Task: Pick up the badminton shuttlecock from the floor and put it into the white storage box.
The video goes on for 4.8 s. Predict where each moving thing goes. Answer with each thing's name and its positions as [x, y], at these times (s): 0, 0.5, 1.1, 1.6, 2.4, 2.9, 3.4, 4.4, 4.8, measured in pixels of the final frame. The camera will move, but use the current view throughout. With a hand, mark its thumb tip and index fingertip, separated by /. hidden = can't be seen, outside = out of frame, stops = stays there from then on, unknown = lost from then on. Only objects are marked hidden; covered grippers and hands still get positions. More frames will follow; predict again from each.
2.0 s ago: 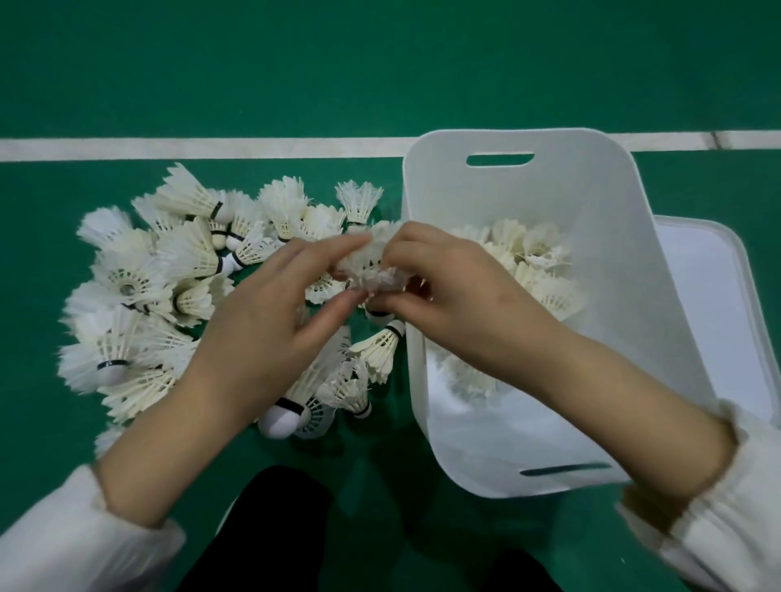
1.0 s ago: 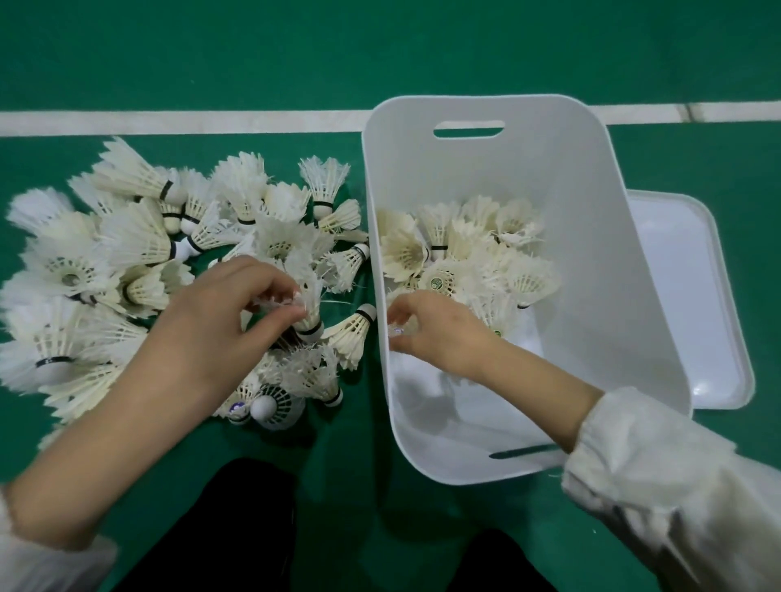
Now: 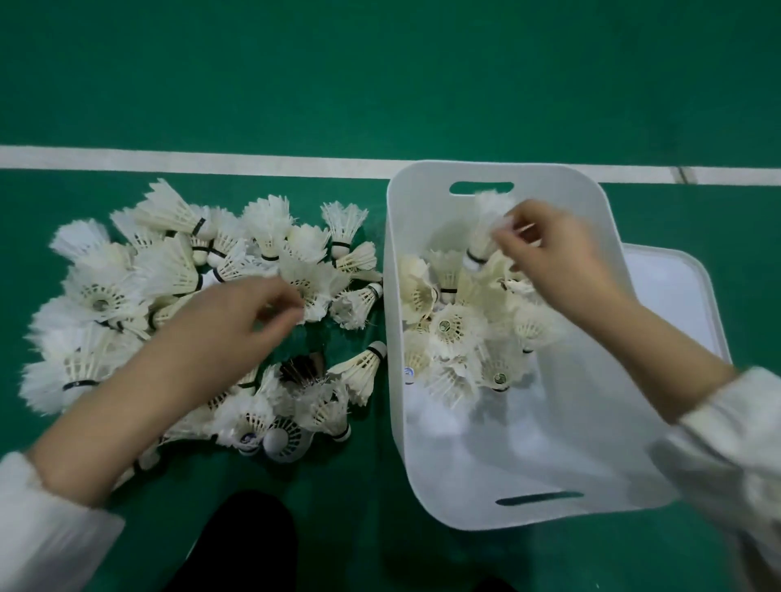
white feather shuttlecock: [486, 229] [434, 272] hidden hidden hidden hidden [427, 274] hidden hidden
white feather shuttlecock: [325, 409] [325, 409] [325, 409] [277, 341] [234, 340] [217, 279] [511, 240] hidden hidden
white feather shuttlecock: hidden hidden [228, 360] [228, 350] [59, 422] [20, 407] [233, 369] [265, 414] [279, 409]
white feather shuttlecock: [81, 364] [81, 364] [81, 364] [81, 364] [79, 349] [106, 283] [329, 245] [348, 307] [361, 266]
left hand: [307, 310]/[312, 304] [283, 366]/[288, 357] [211, 365]/[217, 352] [228, 341]/[215, 345] [74, 350]/[70, 323] [73, 286]/[71, 288] [311, 262]/[302, 259] [331, 326]/[328, 322] [347, 310]/[350, 242]
right hand: [496, 225]/[499, 235] [440, 266]/[436, 258] [309, 422]/[307, 388] [248, 348]/[257, 355] [204, 342]/[214, 356] [192, 267]/[190, 273] [519, 227]/[522, 218] [430, 279]/[415, 266] [378, 282]/[372, 285]

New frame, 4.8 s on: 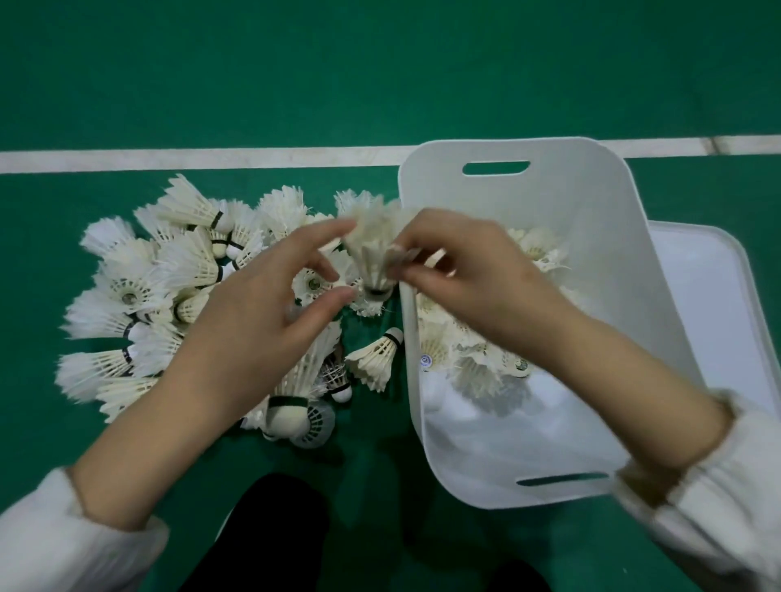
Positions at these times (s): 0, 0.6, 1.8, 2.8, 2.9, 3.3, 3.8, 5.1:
white feather shuttlecock: [297, 388] [328, 292] [457, 323] hidden hidden hidden hidden hidden
white feather shuttlecock: [373, 248] [478, 302] hidden hidden hidden hidden hidden hidden
white feather shuttlecock: [270, 407] [270, 407] [270, 407] [270, 407] [263, 410] [274, 370] [293, 338] [356, 244]
white feather shuttlecock: [248, 387] [248, 387] [248, 387] [248, 387] [248, 387] [251, 382] [153, 323] [268, 253]
white feather shuttlecock: hidden hidden hidden hidden hidden hidden [116, 424] [165, 376]
left hand: [360, 290]/[361, 222] [331, 314]/[321, 312] [331, 343]/[329, 349] [211, 383]/[222, 380] [200, 389]/[211, 386] [208, 409]/[229, 375] [124, 331]/[115, 334] [219, 258]/[219, 262]
right hand: [391, 263]/[385, 266] [482, 322]/[478, 324] [469, 344]/[463, 341] [244, 381]/[241, 370] [245, 416]/[246, 394] [259, 373]/[270, 381] [275, 353]/[280, 340] [347, 244]/[348, 238]

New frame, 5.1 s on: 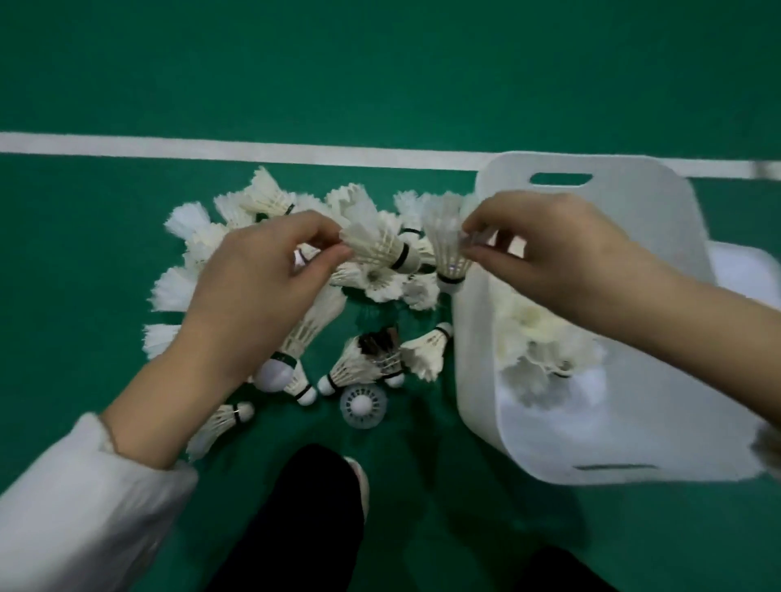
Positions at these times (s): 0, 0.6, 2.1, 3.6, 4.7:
white feather shuttlecock: [449, 240] [659, 331] hidden hidden hidden
white feather shuttlecock: [379, 243] [581, 341] [543, 346] [504, 345] [504, 345]
white feather shuttlecock: [299, 342] [494, 419] [495, 403] [510, 288] hidden
left hand: [352, 244]/[346, 247] [578, 355]/[555, 349] [587, 343]/[565, 340] [523, 295]/[505, 291] [315, 333]/[314, 322]
right hand: [462, 239]/[457, 235] [673, 334]/[664, 343] [553, 341]/[557, 325] [510, 298]/[490, 259] [439, 269]/[432, 271]

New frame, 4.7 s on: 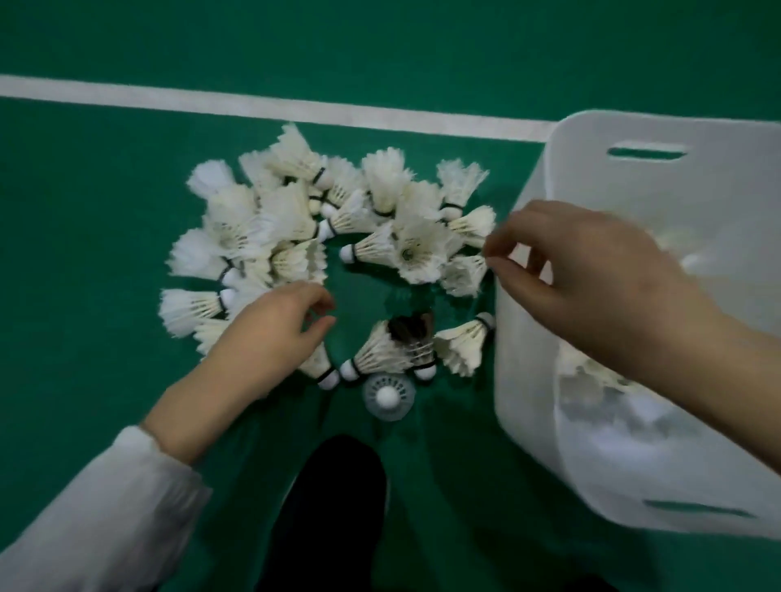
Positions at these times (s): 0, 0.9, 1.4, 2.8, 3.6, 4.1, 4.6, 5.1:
white feather shuttlecock: [376, 353] [337, 315] [358, 329] [710, 200] [614, 316] hidden hidden hidden
white feather shuttlecock: hidden [256, 351] [235, 345] [444, 310] [480, 360] [489, 350] [438, 284] [445, 300]
white feather shuttlecock: [318, 366] [318, 366] [318, 366] [450, 254] [476, 306] [481, 290] [585, 179] [527, 228]
left hand: [333, 316]/[333, 304] [265, 390]/[272, 319] [240, 331]/[232, 305] [451, 269]/[451, 265] [491, 334]/[501, 320] [508, 321]/[492, 310] [452, 246]/[436, 222] [443, 269]/[442, 271]
right hand: [490, 252]/[480, 255] [354, 307]/[358, 307] [358, 333]/[367, 336] [724, 207]/[713, 222] [602, 340]/[591, 311] [520, 338]/[495, 287] [631, 178]/[614, 180] [537, 237]/[525, 230]

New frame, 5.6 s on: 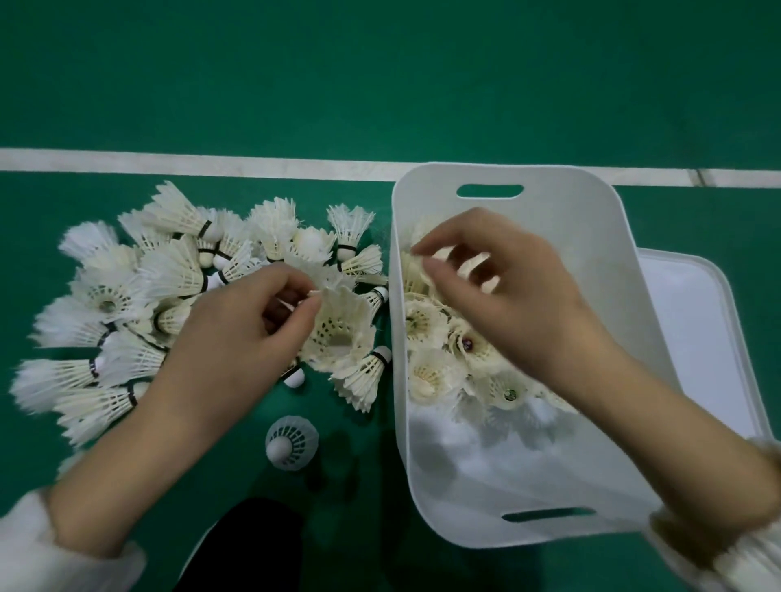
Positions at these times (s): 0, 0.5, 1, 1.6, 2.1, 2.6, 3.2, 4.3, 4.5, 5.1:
white feather shuttlecock: [336, 327] [367, 269] [439, 227] [444, 228] stops
white plastic shuttlecock: [290, 443] [290, 443] [290, 443] [283, 433] [199, 376] [249, 394] [217, 324] [504, 280] [490, 290] hidden
white feather shuttlecock: hidden hidden hidden [103, 466] [103, 466] [119, 465] [112, 491] [237, 446] [240, 448] [266, 438]
white feather shuttlecock: [98, 411] [98, 411] [98, 411] [98, 411] [98, 411] [98, 411] [88, 409] [341, 323] [343, 329] [364, 319]
left hand: [322, 300]/[324, 303] [316, 259]/[322, 277] [274, 359]/[275, 358] [272, 423]/[271, 407] [166, 401]/[170, 392] [97, 481]/[65, 520] [86, 417]/[76, 427] [326, 343]/[322, 334] [330, 355]/[337, 343] [349, 348]/[346, 340]
right hand: [422, 255]/[405, 247] [385, 307]/[378, 301] [439, 246]/[439, 242] [347, 259]/[339, 252] [187, 381]/[204, 387] [238, 419]/[236, 417] [197, 347]/[206, 349] [509, 286]/[503, 291] [498, 303]/[492, 304] [435, 300]/[408, 279]

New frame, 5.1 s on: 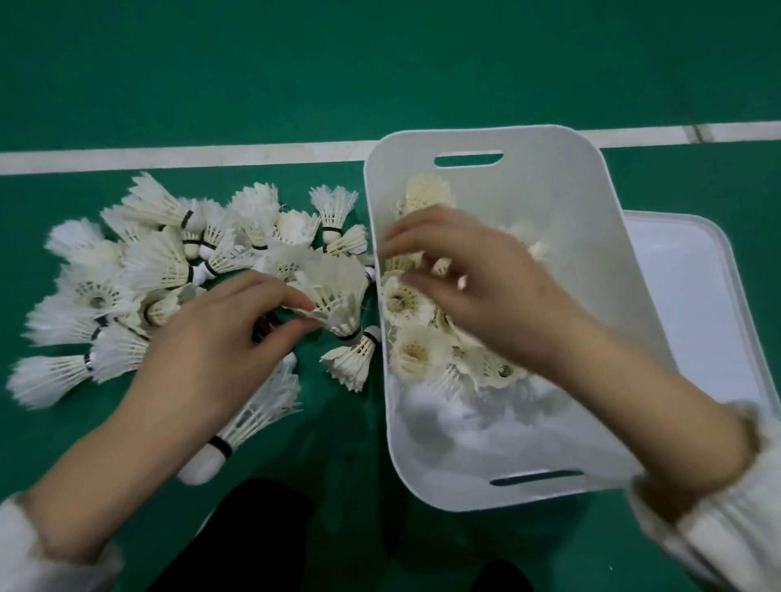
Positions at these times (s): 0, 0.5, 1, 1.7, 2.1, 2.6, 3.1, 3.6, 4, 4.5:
white feather shuttlecock: [248, 417] [268, 323] [302, 313] [404, 217] [408, 232] [410, 227] hidden hidden hidden hidden
white feather shuttlecock: [333, 293] [425, 163] [479, 250] hidden hidden hidden hidden hidden hidden hidden
black feather shuttlecock: [265, 327] [265, 327] [265, 327] [265, 327] [265, 327] [262, 346] [241, 342] [216, 341] [261, 331] [261, 326]
white feather shuttlecock: [171, 305] [171, 305] [171, 305] [171, 305] [171, 305] [171, 305] [171, 305] [171, 305] [176, 316] [182, 330]
left hand: [318, 322]/[316, 315] [234, 250]/[240, 243] [298, 338]/[294, 335] [279, 269]/[269, 208] [239, 335]/[242, 317] [247, 351]/[242, 324] [229, 356]/[230, 349] [202, 359]/[204, 347] [148, 349]/[182, 308] [182, 333]/[167, 337]
right hand: [401, 267]/[372, 248] [442, 190]/[442, 184] [480, 254]/[480, 256] [424, 218]/[425, 227] [422, 244]/[416, 251] [427, 255]/[398, 247] [323, 206]/[323, 208] [197, 361]/[194, 345] [248, 344]/[252, 339] [246, 340]/[251, 338]

